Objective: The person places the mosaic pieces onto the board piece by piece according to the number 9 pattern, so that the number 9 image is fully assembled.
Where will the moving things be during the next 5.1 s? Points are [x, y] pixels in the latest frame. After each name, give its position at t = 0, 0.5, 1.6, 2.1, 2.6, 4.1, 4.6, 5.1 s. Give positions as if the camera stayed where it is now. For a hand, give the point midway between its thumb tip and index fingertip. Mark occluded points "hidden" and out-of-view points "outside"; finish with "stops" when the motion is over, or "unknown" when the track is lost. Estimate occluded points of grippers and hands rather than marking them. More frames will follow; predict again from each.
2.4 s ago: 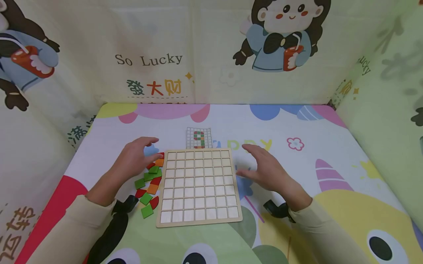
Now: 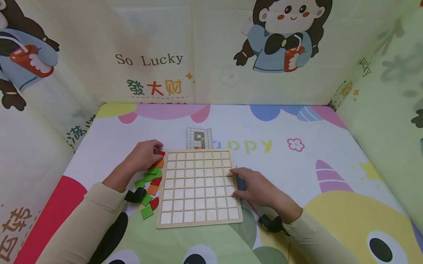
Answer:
red quarter-circle tile: [161, 154] [160, 154] [160, 152] [164, 151] [174, 154] [189, 162] stops
left hand: [161, 153] [158, 154] [160, 153] [165, 151] [175, 155] [191, 163] stops

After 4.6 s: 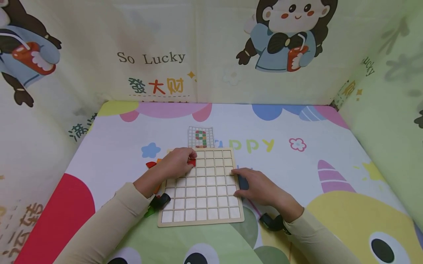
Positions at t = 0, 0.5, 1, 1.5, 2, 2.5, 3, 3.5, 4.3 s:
left hand: [193, 163] [192, 163] [188, 160] [175, 159] [159, 162] [152, 163] [156, 165] [156, 170] [157, 170]

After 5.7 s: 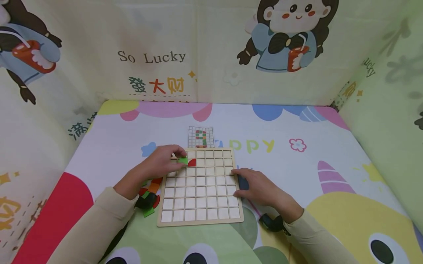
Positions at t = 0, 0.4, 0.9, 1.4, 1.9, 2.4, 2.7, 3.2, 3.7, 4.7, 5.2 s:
green square tile: [184, 161] [190, 161] [196, 162] [201, 161] stops
left hand: [183, 163] [191, 163] [197, 164] [202, 163] [202, 163] [202, 163] [202, 163] [201, 163] [200, 164] [195, 161] [186, 155]

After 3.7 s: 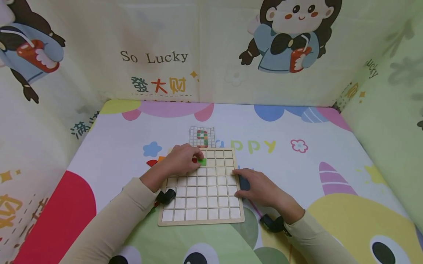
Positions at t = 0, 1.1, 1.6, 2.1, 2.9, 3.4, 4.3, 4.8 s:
left hand: [201, 164] [196, 161] [187, 155] [174, 154] [156, 159] [153, 161] [158, 161] [153, 163]

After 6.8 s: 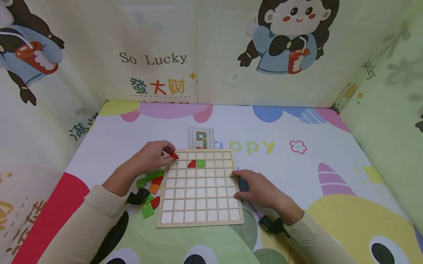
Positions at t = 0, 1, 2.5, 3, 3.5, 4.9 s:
red quarter-circle tile: [174, 156] [197, 157] [210, 163] stops
left hand: [172, 157] [197, 158] [210, 165] [210, 166] [209, 168] [189, 158]

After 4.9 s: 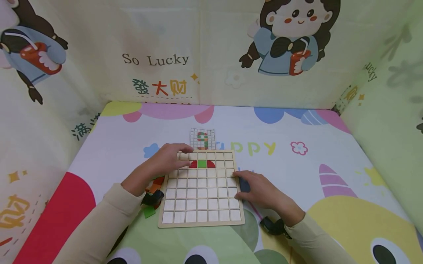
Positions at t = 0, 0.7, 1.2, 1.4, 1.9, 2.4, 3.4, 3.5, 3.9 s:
green square tile: hidden [160, 173] [160, 173] [160, 173] [160, 173] [161, 172] [164, 167] [167, 167] [175, 167]
left hand: [190, 158] [169, 161] [159, 166] [158, 169] [159, 173] [160, 173] [163, 168] [166, 168] [174, 168]

